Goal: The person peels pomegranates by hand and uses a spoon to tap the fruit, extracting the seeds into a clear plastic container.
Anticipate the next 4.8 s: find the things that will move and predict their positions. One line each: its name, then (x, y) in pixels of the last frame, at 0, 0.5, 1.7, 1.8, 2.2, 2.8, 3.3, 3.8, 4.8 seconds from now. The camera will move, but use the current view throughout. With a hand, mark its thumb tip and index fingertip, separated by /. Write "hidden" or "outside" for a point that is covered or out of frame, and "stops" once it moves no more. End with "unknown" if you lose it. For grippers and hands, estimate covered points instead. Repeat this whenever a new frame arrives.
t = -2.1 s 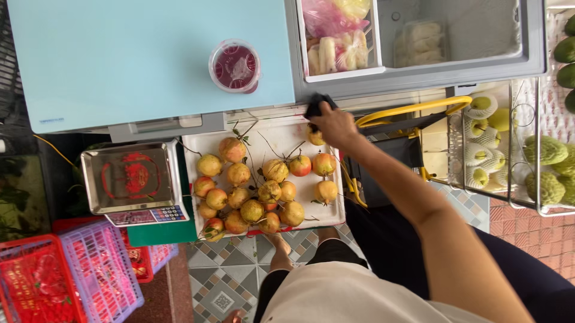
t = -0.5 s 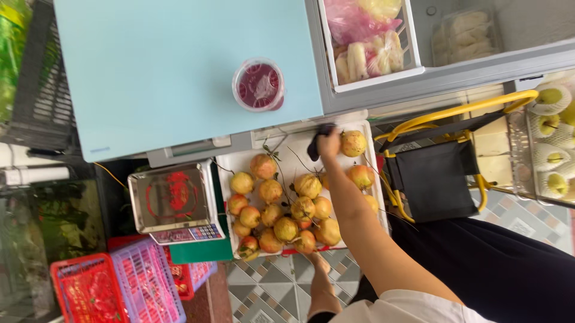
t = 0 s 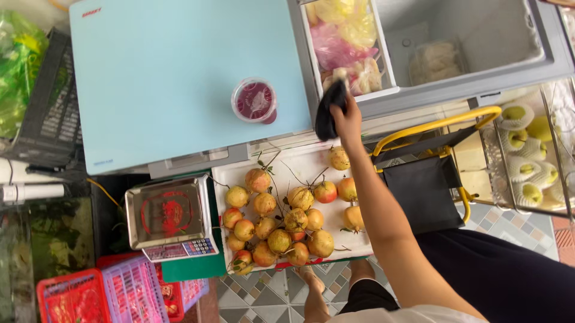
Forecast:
dark cloth: (330, 110) (338, 169) outside outside hidden hidden hidden hidden hidden
right hand: (332, 108)/(335, 97) (338, 156)/(339, 146) outside outside outside outside outside outside outside

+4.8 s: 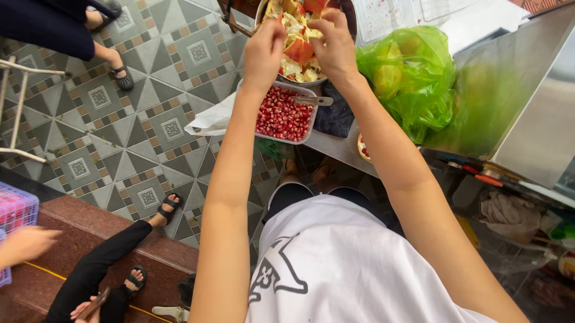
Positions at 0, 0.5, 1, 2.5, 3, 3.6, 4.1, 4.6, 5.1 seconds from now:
pomegranate section: (364, 149) (364, 149) (364, 149) (401, 131) (406, 139) (280, 117) (261, 106) (267, 96) (263, 104)
pomegranate section: (386, 118) (386, 118) (386, 118) (403, 133) (402, 137) (299, 97) (287, 97) (296, 96) (297, 95)
left hand: (282, 40)/(281, 34) (293, 34)/(292, 30) (280, 94)/(276, 88) (380, 158)/(387, 113) (389, 155)/(393, 111) (285, 128)/(270, 88) (265, 123)/(265, 91) (256, 117)/(275, 94) (258, 126)/(260, 81)
right hand: (314, 38)/(311, 27) (351, 48)/(352, 37) (330, 100)/(331, 98) (410, 148)/(419, 142) (402, 133)/(403, 134) (297, 97)/(291, 74) (288, 107)/(278, 80) (299, 108)/(289, 83) (295, 95)/(299, 77)

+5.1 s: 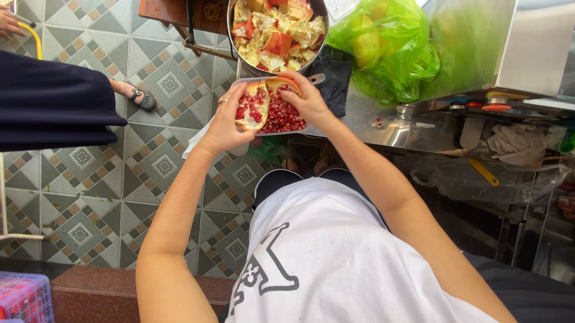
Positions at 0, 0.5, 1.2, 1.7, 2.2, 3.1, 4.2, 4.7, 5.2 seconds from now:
pomegranate section: (252, 106) (277, 141) (350, 118) (355, 132) (352, 111) (352, 111) (367, 107) (322, 86) (278, 84)
pomegranate section: (283, 92) (295, 69) (392, 74) (413, 123) (434, 106) (434, 112) stops
left hand: (252, 130)/(245, 85) (286, 161)/(279, 116) (349, 113)/(345, 98) (357, 112)/(362, 101) (364, 78)/(366, 70) (384, 94)/(385, 93) (360, 98)/(359, 85) (316, 81)/(311, 72) (260, 72)/(261, 68)
right hand: (282, 91)/(281, 73) (293, 78)/(293, 54) (406, 70)/(390, 59) (420, 115)/(410, 112) (429, 115)/(435, 108) (382, 124)/(383, 117) (367, 123)/(383, 106) (329, 75)/(326, 65) (275, 71)/(266, 59)

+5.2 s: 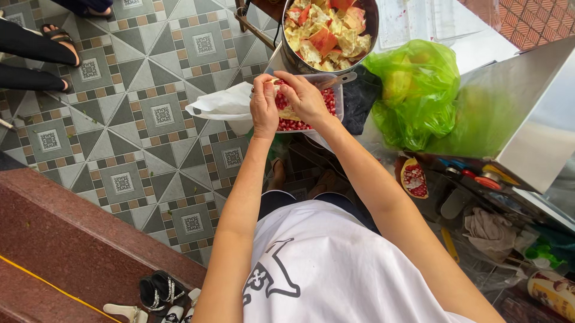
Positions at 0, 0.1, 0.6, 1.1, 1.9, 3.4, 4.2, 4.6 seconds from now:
pomegranate section: (282, 99) (283, 96) (284, 91) (282, 87) (306, 94) (304, 88) (300, 89) (304, 94)
left hand: (268, 82)/(271, 78) (267, 82)/(271, 78) (265, 73)/(276, 76) (274, 67)/(275, 69) (302, 99)/(297, 78) (304, 84)/(295, 84) (307, 100)/(300, 82) (307, 107)/(303, 87)
right hand: (282, 87)/(278, 72) (283, 89)/(279, 71) (289, 96)/(289, 70) (298, 99)/(301, 76) (317, 85)/(313, 72) (322, 84)/(314, 74) (317, 72)/(304, 81) (320, 70)/(309, 81)

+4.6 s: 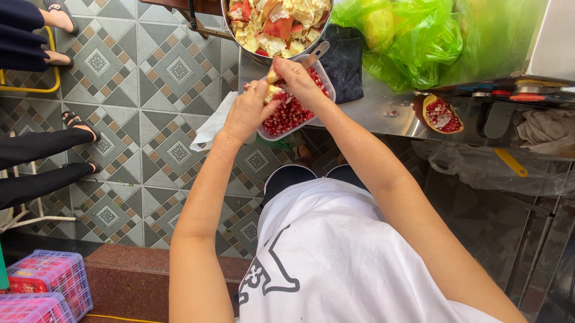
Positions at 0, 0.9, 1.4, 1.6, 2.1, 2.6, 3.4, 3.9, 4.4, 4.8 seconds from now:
pomegranate section: (272, 89) (293, 76) (280, 91) (272, 93) (272, 97) (274, 99) (277, 89) (287, 89) (293, 90) (258, 97)
scrap of pomegranate peel: (273, 72) (298, 60) (286, 76) (279, 81) (278, 78) (300, 7) hidden hidden hidden hidden
left hand: (277, 101)/(266, 83) (288, 96)/(282, 68) (280, 105)/(278, 77) (272, 107)/(264, 88) (269, 111)/(264, 90) (273, 109)/(260, 91) (276, 90)/(269, 85) (287, 88)/(276, 82) (289, 92)/(277, 84) (253, 100)/(242, 92)
right hand: (276, 60)/(271, 75) (293, 69)/(294, 65) (293, 77)/(286, 66) (289, 83)/(282, 72) (276, 81)/(278, 77) (298, 13)/outside (284, 96)/(277, 79) (294, 89)/(290, 78) (296, 90)/(296, 82) (276, 98)/(276, 88)

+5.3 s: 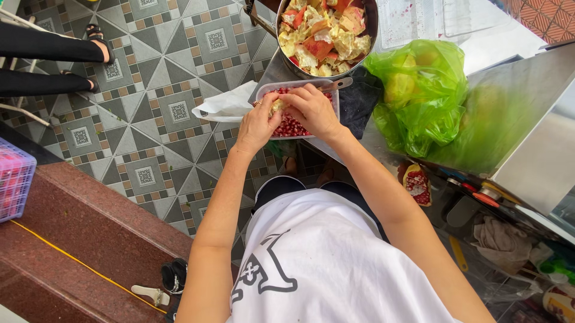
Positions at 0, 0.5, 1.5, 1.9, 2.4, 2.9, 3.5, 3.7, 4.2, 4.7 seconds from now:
pomegranate section: (279, 107) (282, 110) (277, 104) (282, 102) (283, 105) (294, 103) (296, 107) (283, 101) (361, 142) (370, 145)
small pomegranate chunk: hidden hidden hidden hidden (299, 106) (311, 94) (333, 90) (323, 88) (362, 90) (338, 98)
left hand: (279, 111)/(276, 94) (280, 113)/(281, 98) (276, 97)/(274, 93) (274, 94)/(277, 88) (278, 95)/(284, 92) (284, 92)/(291, 89) (287, 105)/(284, 89) (275, 98)/(276, 86) (359, 134)/(358, 130) (339, 131)/(331, 117)
right hand: (289, 109)/(284, 96) (292, 114)/(289, 102) (282, 123)/(281, 103) (292, 118)/(297, 94) (291, 116)/(296, 95) (316, 92)/(311, 87) (323, 89)/(335, 83) (320, 85)/(329, 78) (379, 81)/(363, 77) (341, 96)/(335, 88)

